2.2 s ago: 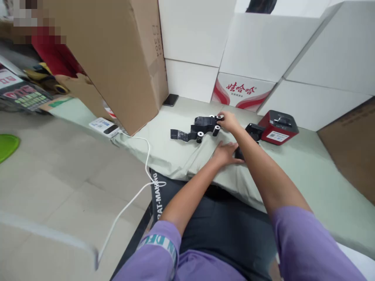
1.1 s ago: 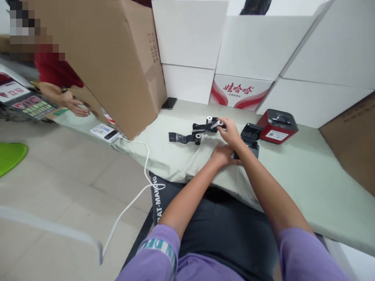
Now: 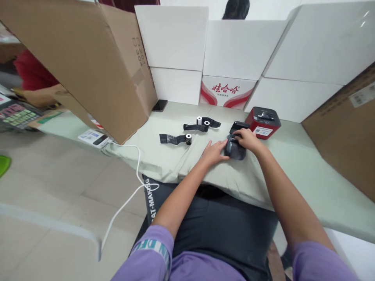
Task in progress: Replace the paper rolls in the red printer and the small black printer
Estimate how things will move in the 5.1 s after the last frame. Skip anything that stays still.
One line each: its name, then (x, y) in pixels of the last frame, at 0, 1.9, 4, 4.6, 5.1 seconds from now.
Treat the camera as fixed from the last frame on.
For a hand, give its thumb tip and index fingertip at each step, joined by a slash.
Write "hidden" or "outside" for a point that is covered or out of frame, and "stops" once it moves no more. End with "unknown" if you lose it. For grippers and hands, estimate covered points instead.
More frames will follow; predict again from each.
red printer: (263, 123) (263, 123) (232, 142) stops
small black printer: (236, 146) (235, 145) (272, 149) stops
left hand: (231, 158)/(228, 139) (226, 147)/(220, 127) (223, 144)/(222, 136) (219, 139)/(216, 138) (219, 132)/(224, 133)
right hand: (235, 137)/(231, 135) (225, 152)/(241, 143) (243, 137)/(240, 138) (251, 142)/(248, 142) (250, 144)/(247, 144)

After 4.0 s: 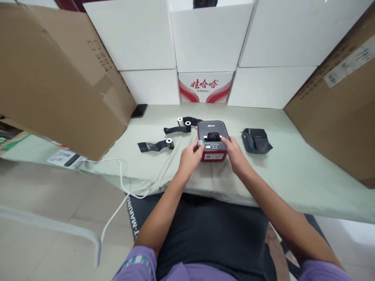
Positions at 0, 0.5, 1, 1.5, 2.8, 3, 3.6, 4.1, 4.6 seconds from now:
paper roll with black tail: (169, 144) (169, 144) (169, 144) (169, 144) (169, 144) (169, 144) (176, 136) (211, 133) (213, 137)
small paper roll with black tail: hidden hidden (212, 131) (213, 135) (177, 139) stops
left hand: (204, 144)/(203, 136) (201, 140)/(198, 139) (200, 133)/(205, 132) (204, 133)/(210, 137) (178, 135)/(175, 131) (174, 136)/(170, 133) (181, 136)/(179, 132) (213, 128)/(208, 128) (210, 134)/(210, 133)
right hand: (223, 135)/(221, 136) (234, 138)/(231, 138) (233, 140)/(231, 139) (233, 140)/(230, 140) (235, 140)/(235, 140) stops

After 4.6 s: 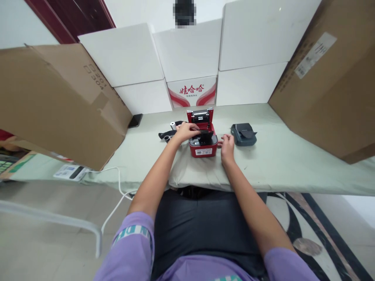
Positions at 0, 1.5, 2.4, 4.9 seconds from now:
left hand: (200, 133)/(200, 132) (194, 134)/(191, 120) (193, 133)/(195, 128) unknown
right hand: (225, 135)/(224, 136) (212, 131)/(212, 123) (214, 128)/(211, 124) (212, 133)/(210, 124)

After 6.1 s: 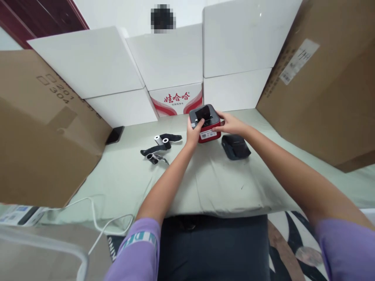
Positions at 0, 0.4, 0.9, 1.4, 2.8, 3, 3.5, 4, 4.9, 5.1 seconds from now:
small black printer: (236, 147) (236, 147) (230, 149) (193, 164) (192, 165) (192, 165) (193, 165) (193, 166) (193, 162) (193, 161)
left hand: (204, 118)/(196, 113) (210, 116)/(201, 114) (220, 157)/(216, 138) (185, 168)/(185, 150) (179, 174)/(183, 161) stops
right hand: (212, 130)/(209, 114) (220, 129)/(218, 117) (235, 136)/(231, 136) (199, 149)/(198, 145) (201, 154)/(204, 144) (201, 153)/(203, 145) (201, 153)/(203, 145) (207, 155)/(204, 152) (197, 144)/(195, 140) (196, 144)/(195, 141)

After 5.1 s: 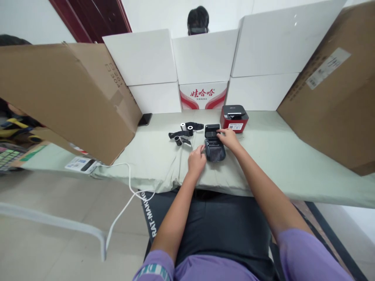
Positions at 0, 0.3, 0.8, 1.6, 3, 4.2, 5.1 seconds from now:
paper roll with black tail: (214, 143) (213, 143) (214, 143) (219, 123) (182, 120) (190, 134) (192, 136)
right hand: (218, 134)/(216, 132) (213, 144)/(214, 141) (214, 144)/(215, 140) (221, 125)/(222, 127) (178, 116)/(175, 112) (191, 140)/(187, 133) (189, 135)/(191, 132)

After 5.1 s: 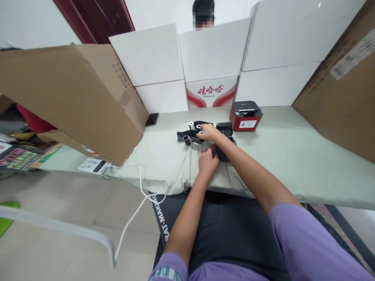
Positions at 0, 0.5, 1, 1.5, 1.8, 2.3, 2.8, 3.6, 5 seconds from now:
paper roll with black tail: (192, 126) (191, 124) (211, 95) (227, 139) (225, 138) (225, 137) (225, 140) hidden hidden
left hand: (215, 155)/(216, 145) (215, 155)/(216, 146) (215, 155)/(216, 144) (214, 155)/(215, 144) (215, 155)/(216, 144) (215, 155)/(213, 143) (222, 156)/(223, 142) (224, 155)/(230, 152) (223, 151)/(216, 136)
right hand: (198, 134)/(199, 131) (193, 126)/(187, 122) (209, 97)/(209, 96) (229, 141)/(226, 136) (228, 139)/(224, 135) (226, 139)/(224, 134) (230, 134)/(228, 134) (229, 139)/(227, 134) (229, 140)/(226, 135)

